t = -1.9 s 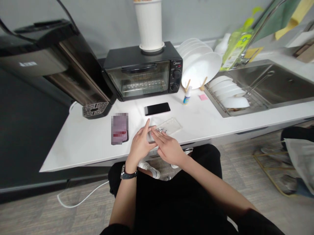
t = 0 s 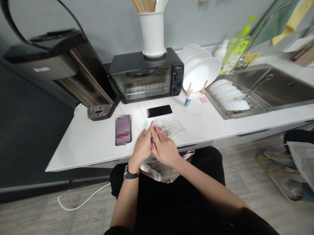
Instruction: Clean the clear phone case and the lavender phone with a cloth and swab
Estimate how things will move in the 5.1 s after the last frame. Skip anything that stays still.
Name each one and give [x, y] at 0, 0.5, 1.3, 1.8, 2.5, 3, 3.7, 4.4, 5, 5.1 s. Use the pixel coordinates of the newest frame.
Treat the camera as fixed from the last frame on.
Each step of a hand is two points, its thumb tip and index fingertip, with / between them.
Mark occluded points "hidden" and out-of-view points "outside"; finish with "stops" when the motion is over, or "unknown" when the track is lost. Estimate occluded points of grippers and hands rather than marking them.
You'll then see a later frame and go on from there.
clear phone case: [171, 130] [165, 132] [165, 132] [167, 127] [160, 117] stops
lavender phone: [159, 111] [159, 111] [159, 111] [159, 111] [163, 110] [149, 107] [170, 128] [171, 131] stops
small gray cloth: [163, 131] [187, 125] [182, 131] [197, 123] [189, 133] [181, 128] [187, 123] [186, 122] [162, 139] [170, 140]
left hand: [154, 142]/[154, 122] [164, 143]/[156, 119] [162, 142]/[155, 120] [153, 130]/[155, 129] [166, 117]/[164, 105] [150, 101]/[152, 100] [171, 138]/[165, 123] [169, 140]/[167, 125] [162, 140]/[161, 123] [165, 140]/[162, 122]
right hand: [153, 144]/[151, 127] [174, 133]/[175, 117] [171, 142]/[171, 125] [197, 122]/[193, 115] [185, 131]/[178, 127] [176, 126]/[173, 127] [178, 118]/[178, 126] [188, 126]/[182, 116] [165, 144]/[157, 134] [170, 146]/[164, 135]

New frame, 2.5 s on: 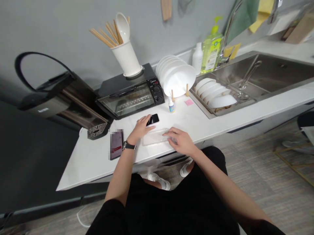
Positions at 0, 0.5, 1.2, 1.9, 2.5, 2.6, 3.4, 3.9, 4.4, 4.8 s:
lavender phone: [151, 120] [134, 121] [156, 137] [157, 140] [160, 138] [159, 139] [159, 137] [156, 140] [160, 137] [159, 137]
small gray cloth: [173, 139] [168, 135] [170, 130] [169, 130] [148, 149] [155, 150] [148, 148] [167, 129] [151, 139] [160, 140]
left hand: [154, 127]/[151, 116] [131, 117]/[136, 114] [157, 147]/[151, 134] [156, 149]/[151, 135] [152, 150]/[147, 134] [154, 150]/[147, 133] [148, 149]/[145, 132] [156, 149]/[146, 132] [147, 149]/[146, 132] [153, 149]/[147, 132]
right hand: [169, 139]/[162, 135] [162, 134]/[161, 135] [160, 127]/[164, 134] [171, 133]/[165, 124] [152, 154]/[144, 146] [156, 155]/[149, 145] [146, 154]/[143, 143] [162, 140]/[165, 127] [144, 152]/[145, 140] [157, 154]/[153, 145]

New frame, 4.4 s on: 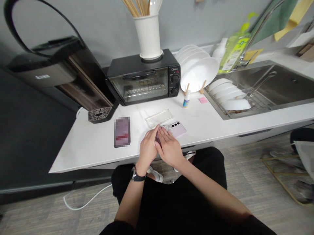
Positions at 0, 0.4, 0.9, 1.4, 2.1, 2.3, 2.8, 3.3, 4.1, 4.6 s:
lavender phone: [173, 131] [172, 130] [167, 133] [170, 131] [170, 132] [173, 130] [169, 132] [172, 130] [169, 133] [170, 131]
small gray cloth: [163, 131] [174, 134] [179, 125] [169, 137] [172, 126] [163, 132] [187, 131] [164, 131] [188, 126] [169, 139]
left hand: [157, 140]/[160, 122] [164, 141]/[161, 123] [162, 143]/[158, 122] [161, 144]/[156, 123] [161, 143]/[157, 123] [156, 143]/[157, 123] [164, 143]/[158, 123] [158, 143]/[158, 124] [164, 144]/[158, 124] [158, 146]/[159, 125]
right hand: [156, 143]/[156, 131] [170, 147]/[165, 137] [167, 134]/[167, 126] [165, 150]/[160, 140] [163, 134]/[162, 127] [157, 144]/[156, 134] [179, 140]/[174, 130] [157, 140]/[157, 130] [175, 131]/[173, 123] [161, 150]/[156, 141]

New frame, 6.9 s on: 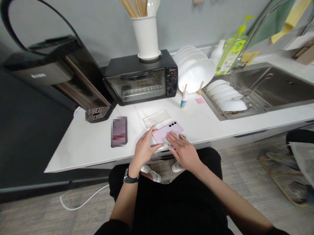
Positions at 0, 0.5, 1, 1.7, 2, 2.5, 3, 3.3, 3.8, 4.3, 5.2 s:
small gray cloth: [175, 138] [185, 127] [169, 139] [162, 134] [168, 138] [183, 129] [188, 134] [188, 127] [185, 125] [172, 123] [159, 133]
left hand: [160, 143]/[155, 123] [161, 143]/[156, 124] [157, 145]/[156, 124] [155, 144]/[155, 126] [158, 144]/[155, 124] [160, 144]/[156, 126] [160, 144]/[155, 126] [163, 142]/[157, 130] [161, 136]/[158, 126] [161, 136]/[161, 136] [157, 138]/[159, 142]
right hand: [168, 148]/[165, 137] [168, 130]/[171, 121] [157, 151]/[154, 139] [151, 140]/[154, 128] [158, 151]/[156, 138] [164, 134]/[168, 123] [175, 138]/[170, 128] [190, 128]/[183, 123] [186, 122]/[182, 121] [173, 133]/[163, 124] [162, 143]/[149, 134]

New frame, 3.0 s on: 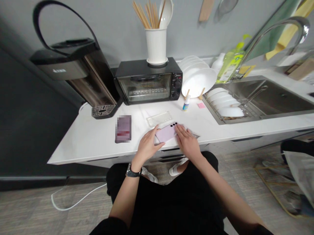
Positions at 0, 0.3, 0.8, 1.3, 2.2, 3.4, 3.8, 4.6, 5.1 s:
lavender phone: [168, 133] [170, 132] [170, 128] [169, 129] [171, 128] [171, 128] [170, 129] [172, 127] [170, 129]
small gray cloth: [189, 134] [189, 128] [187, 126] [175, 123] [163, 131] [163, 131] [180, 123] [168, 128] [174, 125]
left hand: [162, 142]/[159, 125] [165, 141]/[160, 129] [164, 135]/[161, 125] [163, 135]/[163, 134] [160, 136]/[161, 141] [159, 136]/[161, 140] [164, 135]/[164, 133] [163, 135]/[163, 136] [164, 135]/[164, 133]
right hand: [176, 137]/[172, 127] [191, 129]/[184, 124] [188, 123]/[184, 122] [175, 132]/[167, 123] [164, 141]/[154, 131] [166, 141]/[154, 133] [186, 129]/[177, 120] [173, 136]/[162, 130] [178, 133]/[170, 124]

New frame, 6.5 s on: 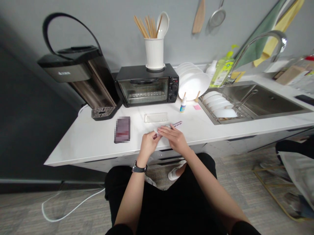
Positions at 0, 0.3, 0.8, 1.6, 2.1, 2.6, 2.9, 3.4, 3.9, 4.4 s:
small gray cloth: [165, 128] [177, 124] [161, 129] [169, 126] [174, 125] [162, 130] [163, 129] [163, 130] [162, 131] [175, 125]
right hand: [170, 136]/[157, 132] [184, 129]/[175, 121] [164, 139]/[152, 132] [171, 134]/[162, 124] [181, 131]/[169, 124] [167, 135]/[157, 127] [171, 135]/[157, 132] [182, 131]/[174, 120] [172, 135]/[159, 130] [179, 132]/[171, 120]

